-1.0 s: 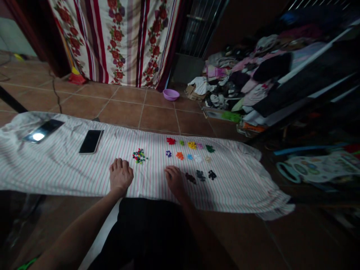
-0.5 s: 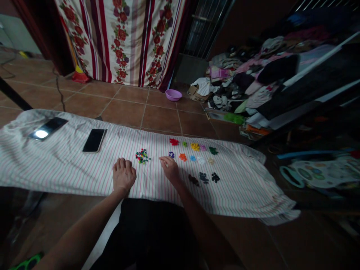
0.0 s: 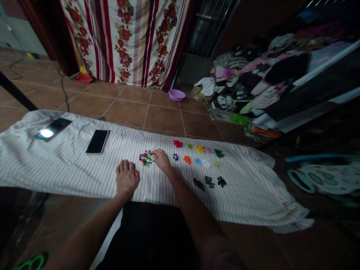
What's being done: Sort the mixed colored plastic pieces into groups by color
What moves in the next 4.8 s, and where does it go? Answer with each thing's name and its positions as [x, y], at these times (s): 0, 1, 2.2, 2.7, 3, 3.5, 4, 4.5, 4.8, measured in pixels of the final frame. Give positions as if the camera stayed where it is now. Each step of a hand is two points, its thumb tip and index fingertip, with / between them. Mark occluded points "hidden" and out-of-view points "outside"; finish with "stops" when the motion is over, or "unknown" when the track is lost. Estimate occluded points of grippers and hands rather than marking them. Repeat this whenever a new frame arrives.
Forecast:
small dark gray plastic pieces: hidden [152, 154] [164, 162] [196, 176] [212, 184] [209, 181] hidden hidden hidden
right hand: [154, 155]/[149, 154] [153, 156]/[151, 155] [164, 165]/[162, 161] [197, 180]/[193, 176] [212, 186]/[209, 182] [212, 183]/[208, 179] [211, 179]/[206, 176] [166, 168]/[161, 165] [155, 164]/[152, 160]

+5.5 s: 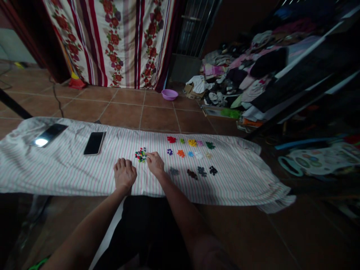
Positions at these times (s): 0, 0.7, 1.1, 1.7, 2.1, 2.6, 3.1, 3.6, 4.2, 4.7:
bunch of small dark plastic pieces: hidden hidden hidden hidden hidden hidden hidden [141, 154] [146, 156] [188, 172]
right hand: [148, 158]/[145, 155] [144, 158]/[141, 155] [140, 156]/[138, 157] [146, 153]/[143, 153] [146, 152]/[142, 151] [147, 154]/[143, 154] [143, 154]/[141, 156] [141, 156]/[139, 156] [146, 158]/[145, 156] [189, 173]/[187, 170]

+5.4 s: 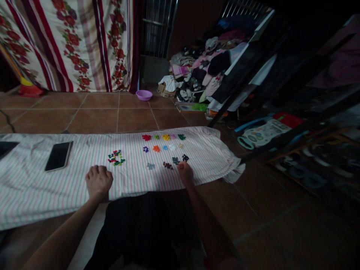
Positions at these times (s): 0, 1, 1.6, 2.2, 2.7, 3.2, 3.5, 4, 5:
bunch of small dark plastic pieces: [179, 166] [178, 162] [165, 164] hidden hidden hidden hidden hidden hidden
right hand: [179, 166]/[178, 165] [178, 164]/[178, 161] [168, 165]/[166, 164] [163, 166]/[161, 168] [163, 167]/[160, 166] [164, 163]/[161, 162] [151, 156]/[149, 154] [121, 158]/[117, 157] [117, 160]/[116, 160]

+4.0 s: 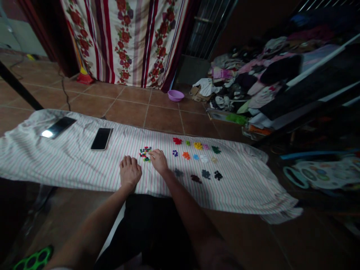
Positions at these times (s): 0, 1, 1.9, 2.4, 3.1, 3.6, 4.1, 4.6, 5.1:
small black plastic pieces: hidden hidden [187, 167] [225, 183] [218, 184] [217, 179] hidden hidden hidden
right hand: [151, 156]/[147, 154] [148, 157]/[146, 157] [188, 167]/[184, 165] [228, 185]/[224, 181] [218, 186]/[213, 182] [220, 185]/[215, 178] [219, 183]/[213, 174] [220, 181]/[214, 173] [221, 176]/[215, 171]

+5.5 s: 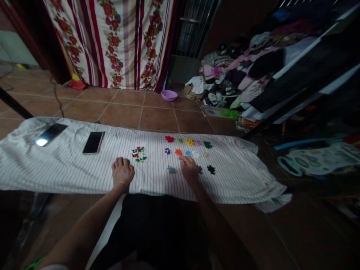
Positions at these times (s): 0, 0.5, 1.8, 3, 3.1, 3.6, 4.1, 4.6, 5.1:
small gray plastic pieces: hidden hidden hidden [140, 153] [141, 154] [153, 157] [178, 164] [206, 172] [204, 177]
right hand: [183, 161]/[178, 158] [147, 160]/[143, 159] [137, 154]/[136, 154] [141, 154]/[140, 153] [142, 155]/[141, 154] [154, 159]/[153, 157] unknown

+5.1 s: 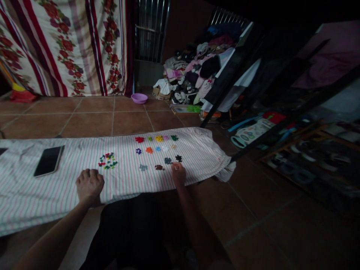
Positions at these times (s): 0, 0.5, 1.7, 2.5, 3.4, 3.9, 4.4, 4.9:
small dark plastic piece: hidden hidden hidden hidden [118, 156] [127, 157] [151, 157] [170, 157]
right hand: [173, 165]/[172, 164] [172, 164]/[170, 162] [135, 162]/[131, 160] [116, 154]/[111, 153] [117, 155]/[119, 154] [126, 156]/[129, 155] unknown

